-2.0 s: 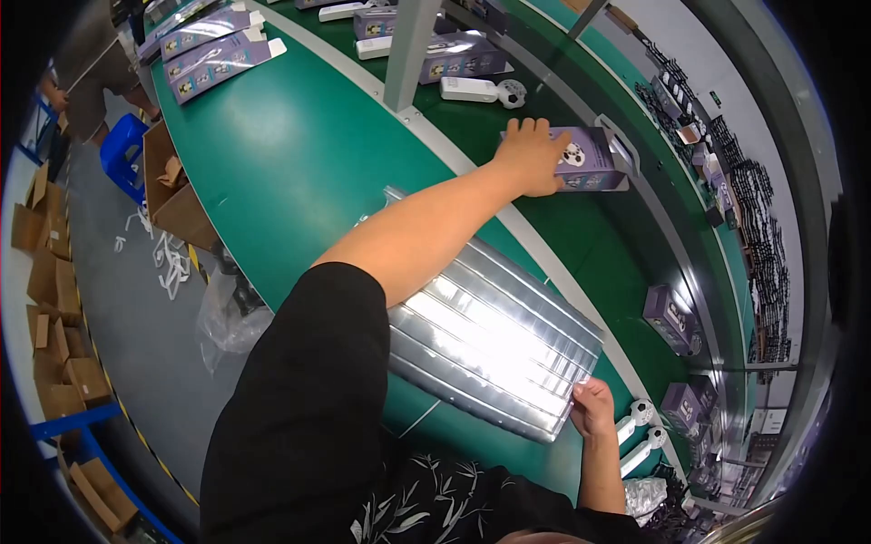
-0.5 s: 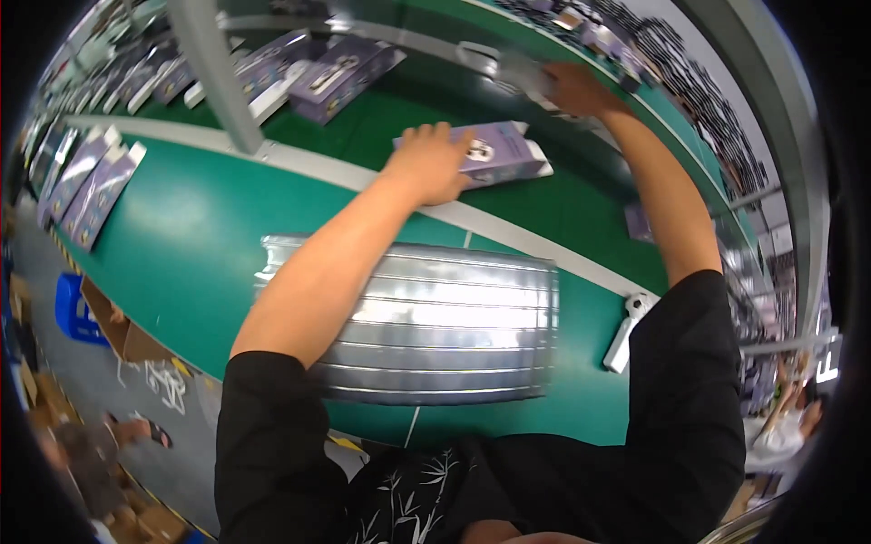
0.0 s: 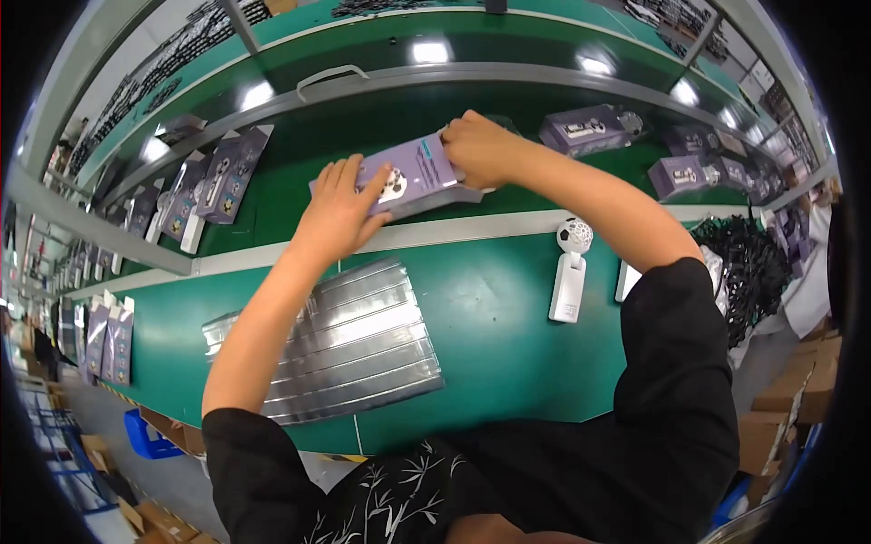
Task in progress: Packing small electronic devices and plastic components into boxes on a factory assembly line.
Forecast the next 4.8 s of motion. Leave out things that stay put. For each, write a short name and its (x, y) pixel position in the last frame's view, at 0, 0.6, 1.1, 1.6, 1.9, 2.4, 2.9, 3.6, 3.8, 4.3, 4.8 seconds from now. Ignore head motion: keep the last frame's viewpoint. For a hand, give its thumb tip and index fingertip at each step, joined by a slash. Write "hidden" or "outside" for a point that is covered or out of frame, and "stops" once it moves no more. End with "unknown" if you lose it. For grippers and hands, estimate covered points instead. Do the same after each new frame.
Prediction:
stack of clear plastic trays: (333, 343) (317, 342) (339, 342) (313, 341) (282, 354) (282, 354) (282, 354) (256, 362) (252, 359) (239, 358) (226, 363)
purple product box: (401, 180) (582, 175) (617, 188) stops
purple product box: hidden hidden hidden hidden hidden hidden (118, 296) (462, 159) (472, 155) (506, 145) (506, 145)
white handheld fan: (451, 115) (643, 180) (675, 208) (675, 208) (675, 208) (675, 208) hidden hidden hidden hidden hidden
white handheld fan: (570, 269) (570, 269) (570, 269) (570, 269) (536, 305) (510, 300) (476, 166) (549, 150) (562, 147) (587, 143) (587, 143)
clear plastic tray: (493, 143) (646, 176) (666, 186) (666, 186) hidden hidden hidden hidden hidden hidden hidden
clear plastic tray: hidden hidden (432, 334) (568, 266) (544, 277) (517, 275) (486, 162) (551, 150) (564, 148) (590, 145) (590, 145)
clear plastic tray: hidden hidden hidden hidden hidden hidden hidden hidden hidden (303, 362) (271, 370)
left hand: (375, 216)/(381, 166) (219, 319)/(208, 308) (247, 295)/(233, 287) (229, 290)/(216, 285) (106, 187)/(96, 172) unknown
right hand: (474, 179)/(465, 155) (583, 194)/(575, 192) (402, 325)/(415, 347) (544, 226)/(557, 260) (544, 289)/(533, 281) (514, 277)/(505, 272) (515, 205)/(508, 151) (530, 164)/(521, 149) (532, 159)/(525, 143) (316, 348)/(338, 342) (259, 354)/(285, 373)

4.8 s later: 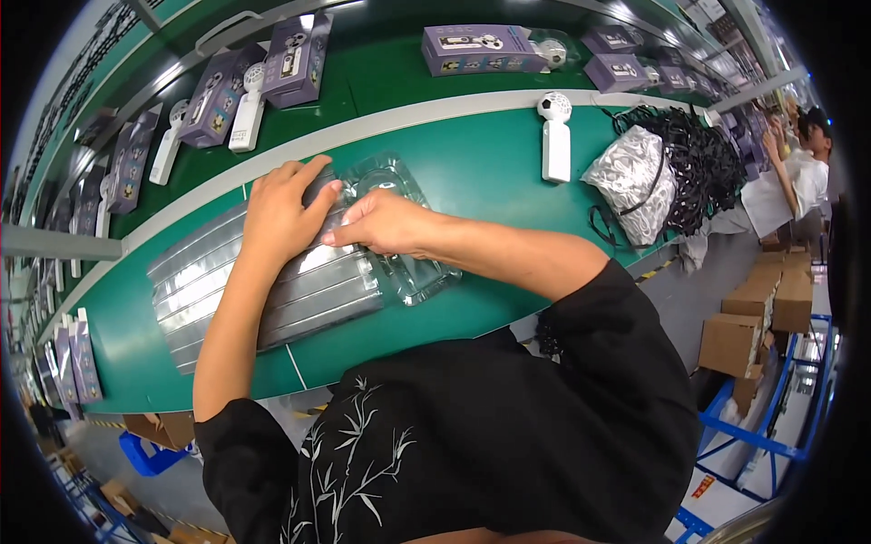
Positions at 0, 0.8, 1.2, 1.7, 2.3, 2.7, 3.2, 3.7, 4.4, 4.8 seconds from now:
stack of clear plastic trays: (265, 279) (204, 295) (204, 295) (204, 295) (204, 295) (204, 295) (204, 295) (202, 309) (105, 187) (105, 187)
purple product box: (297, 57) (297, 57) (297, 57) (297, 57) (297, 57) (391, 8) outside outside stops
purple product box: (220, 95) (220, 95) (220, 95) (220, 95) (220, 95) (220, 95) (220, 95) (220, 95) (281, 19) (273, 41)
white handheld fan: (555, 136) (555, 136) (542, 135) (532, 144) (508, 98) (523, 17) outside outside stops
white handheld fan: (249, 109) (249, 109) (249, 109) (249, 109) (249, 109) (249, 109) (249, 109) (249, 109) (334, 67) (366, 42)
clear plastic tray: (357, 238) (520, 142) (517, 141) (494, 138) (503, 72) outside outside outside outside hidden
clear plastic tray: hidden hidden hidden hidden hidden hidden hidden (220, 231) (317, 45) (353, 30)
left hand: (333, 189)/(324, 162) (339, 405)/(342, 404) (352, 352)/(353, 345) (402, 352)/(407, 344) (361, 69)/(332, 58) (366, 62)/(379, 14) (235, 140)/(213, 111) (186, 329)/(151, 351) (297, 64)/(261, 48) (271, 110)/(251, 75)
right hand: (324, 237)/(360, 248) (527, 130)/(518, 133) (540, 143)/(523, 132) (525, 142)/(512, 131) (540, 105)/(519, 83) (548, 35)/outside outside (274, 286)/(279, 296) (315, 52)/(326, 67) (412, 58)/(397, 50)

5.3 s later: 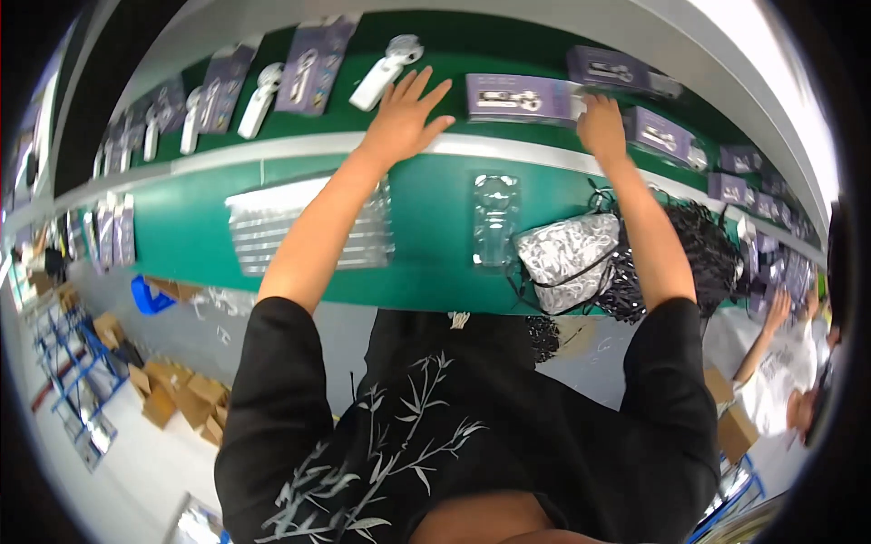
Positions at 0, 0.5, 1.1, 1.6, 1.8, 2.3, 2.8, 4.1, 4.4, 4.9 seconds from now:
stack of clear plastic trays: (310, 224) (270, 230) (237, 230) (237, 230) (237, 230) (198, 229) (157, 232) stops
purple product box: (520, 99) (472, 102) (472, 102) (472, 102) (472, 102) (472, 102) hidden hidden hidden hidden
purple product box: (313, 65) (313, 65) (313, 65) (332, 92) (391, 75) (286, 112) stops
purple product box: (225, 87) (225, 87) (225, 87) (225, 87) (225, 87) (225, 87) (219, 92) (188, 148) stops
purple product box: (169, 103) (169, 103) (169, 103) (169, 103) (169, 103) (169, 103) (169, 103) (169, 103) (192, 95) (193, 120)
white handheld fan: (384, 73) (384, 73) (388, 82) (425, 60) (443, 51) (440, 49) (440, 49) hidden hidden hidden
white handheld fan: (260, 101) (260, 101) (260, 101) (260, 101) (260, 101) (260, 101) (279, 113) (141, 165) stops
white handheld fan: (192, 121) (192, 121) (192, 121) (192, 121) (192, 121) (192, 121) (192, 121) (192, 121) (227, 132) (274, 61)
clear plastic tray: hidden (352, 221) (383, 86) (427, 60) (448, 49) (449, 46) (449, 46) hidden hidden hidden
clear plastic tray: hidden hidden hidden hidden hidden (182, 226) (236, 120) (143, 162) stops
clear plastic tray: hidden hidden hidden hidden hidden hidden hidden (235, 120) (254, 119) (304, 49)
left hand: (441, 122)/(446, 91) (359, 178)/(360, 171) (329, 123)/(305, 98) (345, 120)/(342, 77) (344, 125)/(339, 90) (293, 181)/(289, 175) (272, 109)/(252, 91) (227, 154)/(227, 150) (254, 78)/(229, 73) (264, 122)/(266, 81)
right hand: (568, 126)/(565, 116) (358, 223)/(370, 236) (400, 70)/(402, 59) (453, 57)/(445, 38) (467, 70)/(456, 54) (311, 206)/(315, 214) (325, 89)/(326, 83) (269, 90)/(276, 105) (287, 100)/(279, 95) (357, 44)/(345, 32)

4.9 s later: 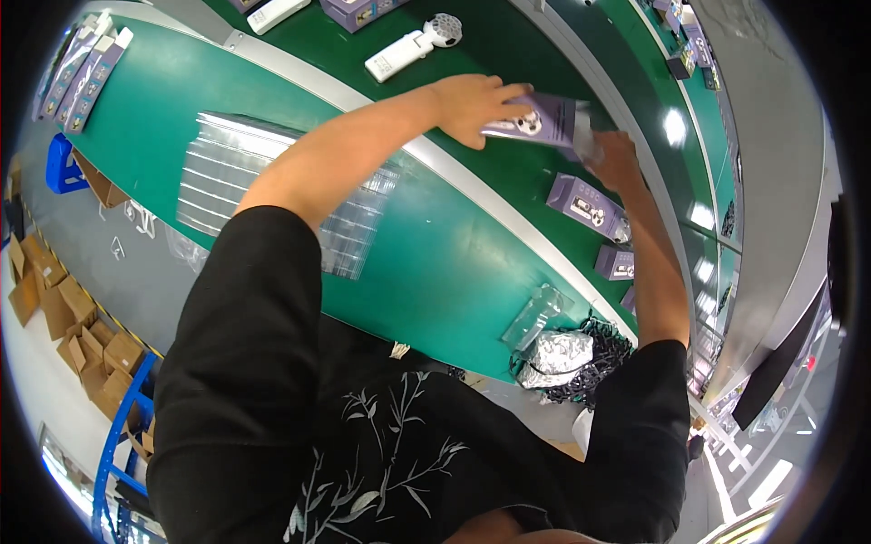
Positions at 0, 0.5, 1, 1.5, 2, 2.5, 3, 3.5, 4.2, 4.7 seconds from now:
stack of clear plastic trays: (286, 193) (286, 193) (253, 181) (269, 187) (269, 187) (271, 189) (236, 185) (252, 187) (252, 187) (219, 164)
purple product box: (531, 120) (494, 138) stops
purple product box: (361, 11) (361, 11) (361, 11) (460, 12) (524, 91) (577, 175) stops
purple product box: hidden hidden hidden (325, 11) (325, 11) (325, 11) (325, 11) (435, 20) (519, 111) (519, 111)
white handheld fan: (585, 137) (576, 168) (576, 168) (576, 168) (576, 168) hidden hidden hidden hidden hidden
white handheld fan: (412, 49) (412, 49) (412, 49) (449, 99) (561, 90) (524, 95) stops
white handheld fan: (279, 11) (279, 11) (279, 11) (279, 11) (279, 11) (279, 11) (279, 11) (441, 96) (594, 150) (594, 150)
clear plastic tray: (587, 137) (591, 172) (591, 172) hidden hidden hidden hidden hidden hidden hidden
clear plastic tray: hidden hidden (343, 233) (446, 92) (564, 90) (522, 93) (522, 93) (522, 93) (522, 93) hidden
clear plastic tray: hidden hidden hidden hidden hidden (362, 226) (416, 184) (420, 90) (548, 111) (548, 111)
left hand: (481, 137)/(533, 114) (422, 158)/(411, 149) (385, 183)/(373, 170) (441, 61)/(437, 21) (457, 105)/(487, 72) (390, 167)/(379, 160) (355, 176)/(348, 158) (410, 56)/(396, 12) (366, 164)/(369, 141) (317, 160)/(320, 140)
right hand: (594, 160)/(599, 144) (435, 209)/(431, 210) (441, 216)/(434, 246) (477, 90)/(477, 80) (575, 114)/(579, 90) (366, 220)/(360, 222) (448, 144)/(452, 184) (444, 82)/(445, 69) (431, 183)/(423, 184) (370, 198)/(364, 217)

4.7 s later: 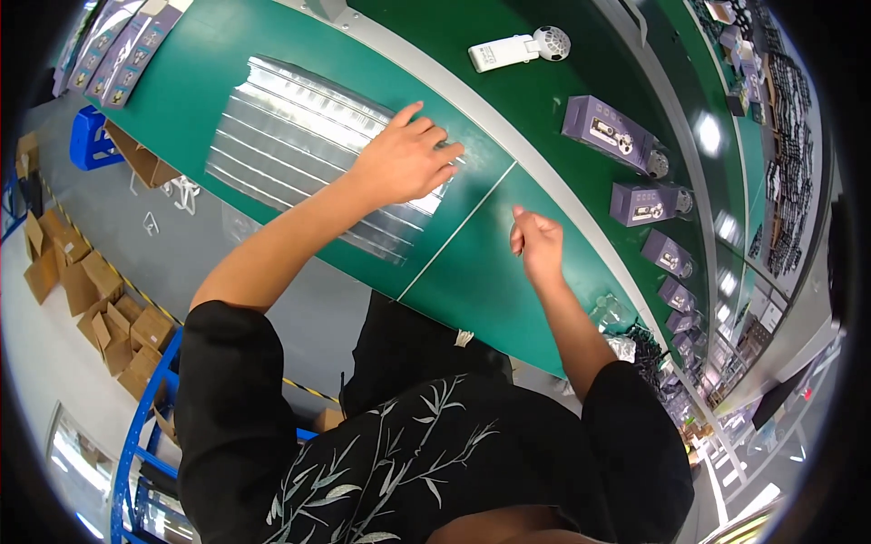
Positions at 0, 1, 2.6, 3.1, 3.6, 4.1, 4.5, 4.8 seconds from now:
stack of clear plastic trays: (327, 156) (317, 142) (317, 142) (317, 142) (349, 161) (352, 161) (346, 156) (338, 157)
purple product box: hidden hidden hidden (477, 186) (612, 135) (614, 156) stops
white handheld fan: (517, 50) (537, 74) (624, 350) (656, 319) (654, 197) (649, 169) stops
white handheld fan: hidden (630, 131) (630, 131) (630, 131) (630, 131) (630, 131) (630, 131) (571, 127)
clear plastic tray: hidden (534, 74) (650, 403) (679, 349) (701, 272) (709, 211) (709, 211) hidden
clear plastic tray: hidden hidden hidden hidden hidden (487, 223) (624, 166) (571, 129)
left hand: (456, 174)/(460, 153) (431, 158)/(435, 131) unknown
right hand: (497, 216)/(487, 232) (531, 66)/(527, 61) (600, 369)/(618, 347) (640, 315)/(659, 287) (681, 183)/(684, 175) (431, 214)/(427, 227) (612, 137)/(593, 150) (546, 116)/(548, 110)

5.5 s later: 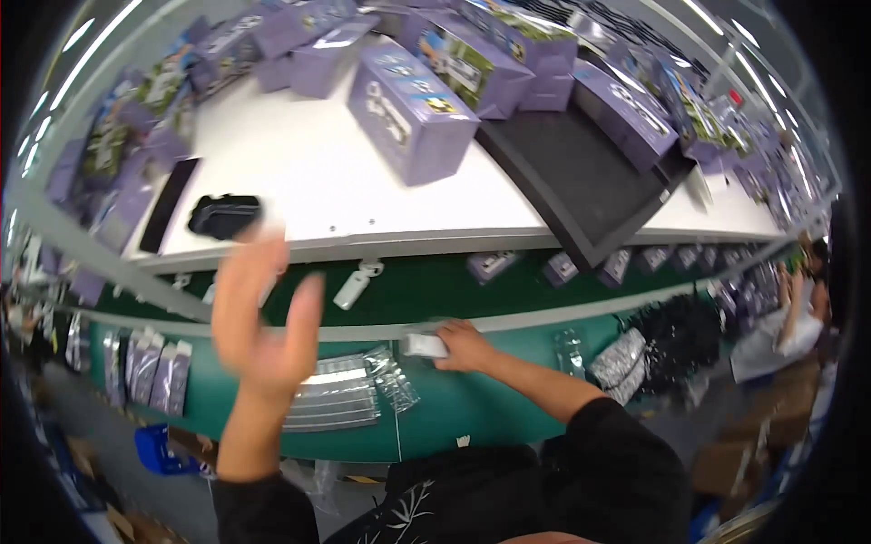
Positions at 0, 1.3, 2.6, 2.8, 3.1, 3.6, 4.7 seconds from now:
purple product box: (408, 109) (453, 347) (553, 285) (553, 285) (553, 285) (553, 285) hidden
purple product box: (470, 61) (470, 61) (470, 61) (470, 61) (467, 81) (330, 152) (387, 319)
white handheld fan: (429, 344) (508, 332) (593, 274) (593, 274) (593, 274) (593, 274) hidden
white handheld fan: (357, 284) (357, 284) (419, 292) (432, 294) (421, 324) (433, 341) (409, 321)
clear plastic tray: (425, 343) (540, 320) (580, 269) (580, 269) hidden hidden hidden
clear plastic tray: (392, 379) (392, 379) (419, 294) (433, 297) (415, 321) (411, 337) hidden
left hand: (305, 285)/(281, 241) (424, 375)/(441, 337) (360, 379)/(349, 356) (363, 329)/(365, 299) (482, 48)/(426, 61) (297, 210)/(301, 178) (408, 377)/(424, 367)
right hand: (439, 362)/(438, 337) (516, 347)/(510, 327) (411, 287)/(415, 281) (433, 294)/(434, 284) (441, 330)/(439, 316) (459, 356)/(460, 336) (494, 287)/(491, 280)

